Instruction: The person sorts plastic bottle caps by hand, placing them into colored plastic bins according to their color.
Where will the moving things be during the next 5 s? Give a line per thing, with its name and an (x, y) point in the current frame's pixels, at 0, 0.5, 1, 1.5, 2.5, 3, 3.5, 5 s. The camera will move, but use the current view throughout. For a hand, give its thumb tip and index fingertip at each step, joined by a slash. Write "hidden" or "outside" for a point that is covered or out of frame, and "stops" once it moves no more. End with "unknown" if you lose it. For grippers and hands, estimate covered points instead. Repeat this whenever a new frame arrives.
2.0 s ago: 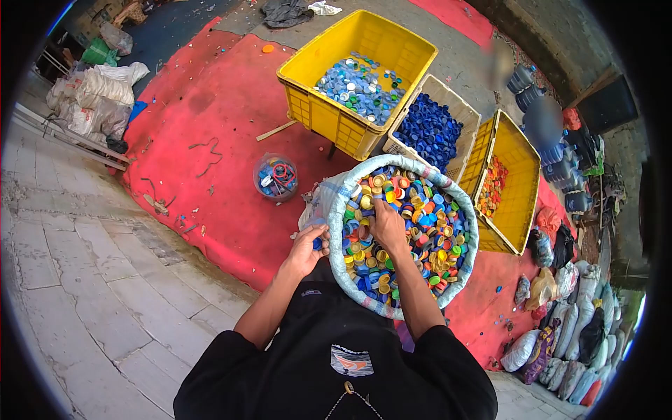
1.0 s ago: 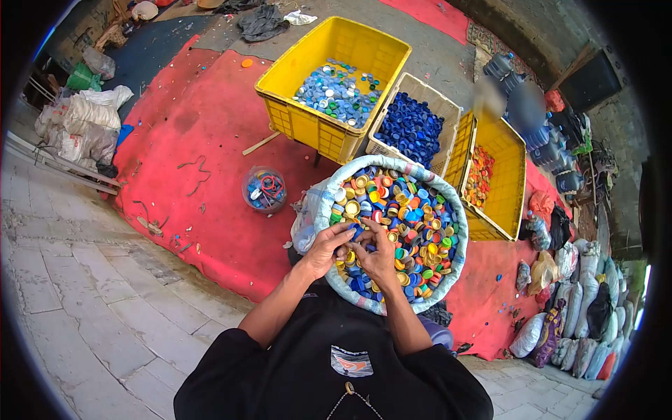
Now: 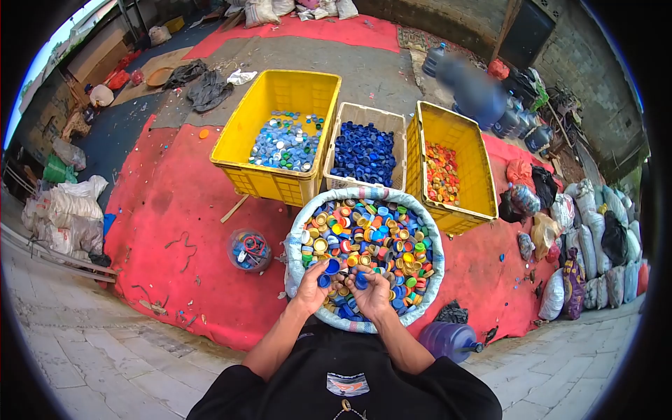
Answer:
bunch of black bottle caps: hidden hidden hidden (400, 257) (422, 299) (407, 287) (397, 285) (406, 286)
bunch of black bottle caps: hidden hidden hidden hidden hidden (353, 248) (323, 274) hidden
left hand: (326, 262)/(337, 260) (333, 144)/(342, 162) (324, 229)/(329, 228) (352, 248)/(347, 245) (389, 249)/(400, 231) (351, 240)/(353, 236) (340, 277)/(336, 264) (369, 280)/(367, 279)
right hand: (366, 276)/(359, 267) (414, 191)/(410, 185) (394, 253)/(401, 239) (392, 257)/(403, 242) (424, 287)/(424, 282) (399, 291)/(408, 279) (389, 285)/(399, 274) (411, 287)/(405, 269)

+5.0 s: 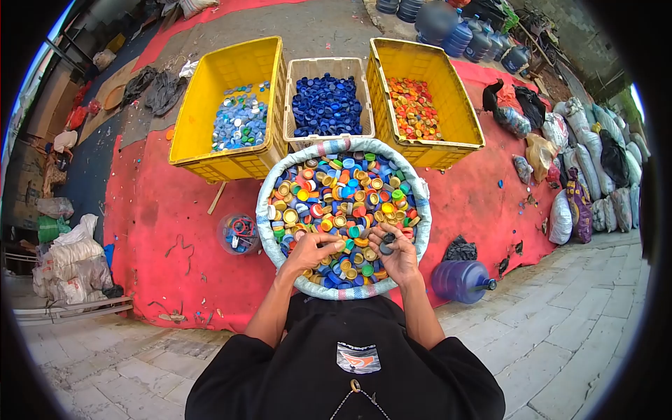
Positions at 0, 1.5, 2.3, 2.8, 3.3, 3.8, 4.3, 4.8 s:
bunch of black bottle caps: (386, 244) (465, 149) hidden hidden hidden hidden hidden hidden
bunch of light blue bottle caps: hidden hidden hidden hidden (342, 193) (375, 208) (400, 251) (388, 230)
left hand: (342, 246)/(342, 244) (424, 107)/(422, 126) (309, 199)/(312, 197) (295, 230)/(297, 229) (288, 244)/(289, 241) (324, 221)/(319, 215) (355, 195)/(353, 182) (326, 200)/(329, 199)
right hand: (391, 245)/(382, 224) (484, 175)/(477, 167) (418, 228)/(433, 211) (361, 212)/(365, 194) (342, 200)/(344, 178) (379, 207)/(377, 198) (416, 236)/(401, 242) (384, 223)/(382, 225)

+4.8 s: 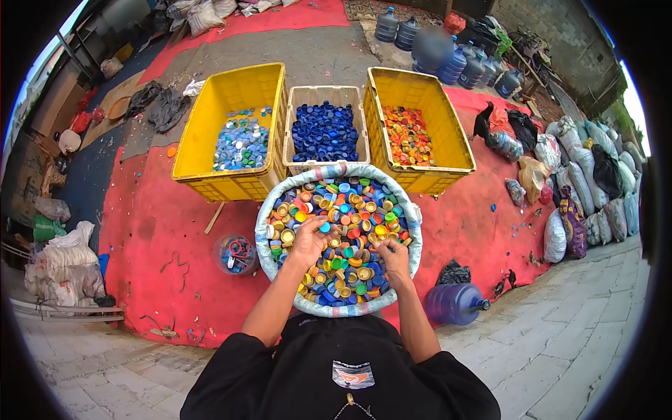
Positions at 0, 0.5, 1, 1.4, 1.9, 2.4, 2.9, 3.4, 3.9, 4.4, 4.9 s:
bunch of light blue bottle caps: (380, 249) (369, 230) (358, 213) (372, 258) (380, 275) (377, 269) (320, 256) hidden hidden hidden hidden
bunch of light blue bottle caps: (324, 227) (283, 275) hidden hidden hidden hidden (278, 253) hidden hidden hidden hidden
left hand: (322, 220)/(325, 219) (279, 258)/(287, 262) (274, 253)/(278, 256) (304, 220)/(303, 220) (350, 188)/(335, 182) (347, 183)/(340, 183) (273, 237)/(285, 237) (180, 159)/(203, 161) (263, 239)/(267, 241) (297, 252)/(290, 248) (304, 255)/(294, 240)
right hand: (377, 243)/(375, 245) (342, 212)/(345, 201) (348, 210)/(350, 201) (381, 258)/(369, 242) (387, 278)/(376, 260) (383, 272)/(373, 255) (326, 258)/(318, 243) (247, 156)/(261, 131) outside outside (465, 325)/(510, 301)

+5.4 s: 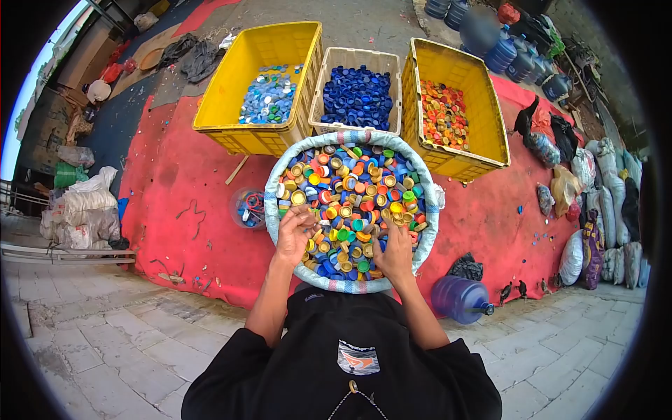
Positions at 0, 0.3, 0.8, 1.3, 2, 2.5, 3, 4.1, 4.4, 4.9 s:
bunch of brown bottle caps: (306, 222) (305, 240) hidden hidden hidden hidden hidden hidden hidden hidden
bunch of gold bottle caps: hidden hidden hidden (391, 246) (397, 255) hidden hidden (362, 255) (357, 249) (352, 248)
left hand: (304, 215)/(308, 208) (302, 222)/(307, 225) (321, 225)/(318, 227) (328, 231)/(335, 219) (330, 229)/(343, 218) (327, 233)/(326, 213) (300, 216)/(305, 218) (288, 217)/(289, 206) (286, 228)/(288, 216) (302, 245)/(301, 230)
right hand: (376, 241)/(386, 218) (366, 236)/(378, 212) (364, 235)/(371, 216) (381, 241)/(391, 229) (397, 242)/(398, 242) (380, 241)/(382, 224) (375, 232)/(371, 221) (377, 253)/(365, 231) (372, 252)/(361, 225) (351, 251)/(351, 224)

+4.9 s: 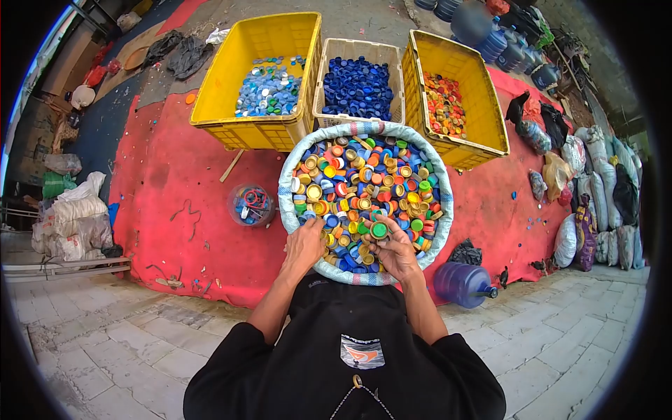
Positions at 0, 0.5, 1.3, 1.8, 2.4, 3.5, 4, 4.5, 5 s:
bunch of brown bottle caps: hidden hidden hidden hidden hidden (354, 209) (395, 214) (489, 109) hidden
bunch of gold bottle caps: (380, 240) (378, 241) (380, 241) (396, 222) (404, 232) (393, 225) (427, 231) hidden hidden
left hand: (324, 240)/(322, 225) (361, 238)/(357, 221) (375, 242)/(363, 219) (360, 232)/(349, 223) (355, 212)/(350, 202) (352, 206)/(361, 190) (400, 213)/(407, 201) (485, 108)/(469, 113) (381, 156)/(388, 156)
right hand: (381, 244)/(377, 216) (367, 245)/(368, 221) (370, 247)/(367, 218) (386, 231)/(395, 207) (410, 238)/(406, 216) (395, 245)/(392, 207) (427, 248)/(429, 212) (512, 166)/(509, 153) (460, 222)/(469, 211)

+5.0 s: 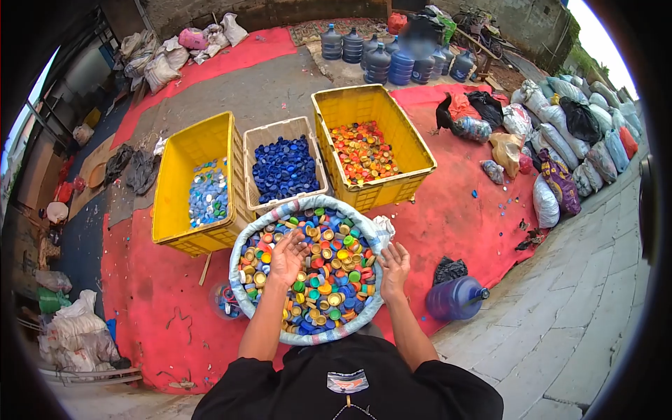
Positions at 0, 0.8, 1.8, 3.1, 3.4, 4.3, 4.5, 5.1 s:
orange-red bottle cap: hidden hidden hidden (267, 295) (266, 302) (287, 303) (291, 303) hidden
left hand: (289, 234)/(297, 231) (255, 292)/(258, 290) (300, 254)/(296, 237) (265, 278)/(269, 280) (264, 285)/(268, 288) (286, 283)/(291, 282) (292, 284)/(299, 285) (284, 290)/(280, 278)
right hand: (387, 259)/(397, 244) (317, 270)/(316, 252) (344, 295)/(339, 285) (318, 274)/(323, 266) (311, 270)/(319, 263) (297, 285)/(301, 271) (299, 296)/(299, 283) (343, 284)/(335, 277)

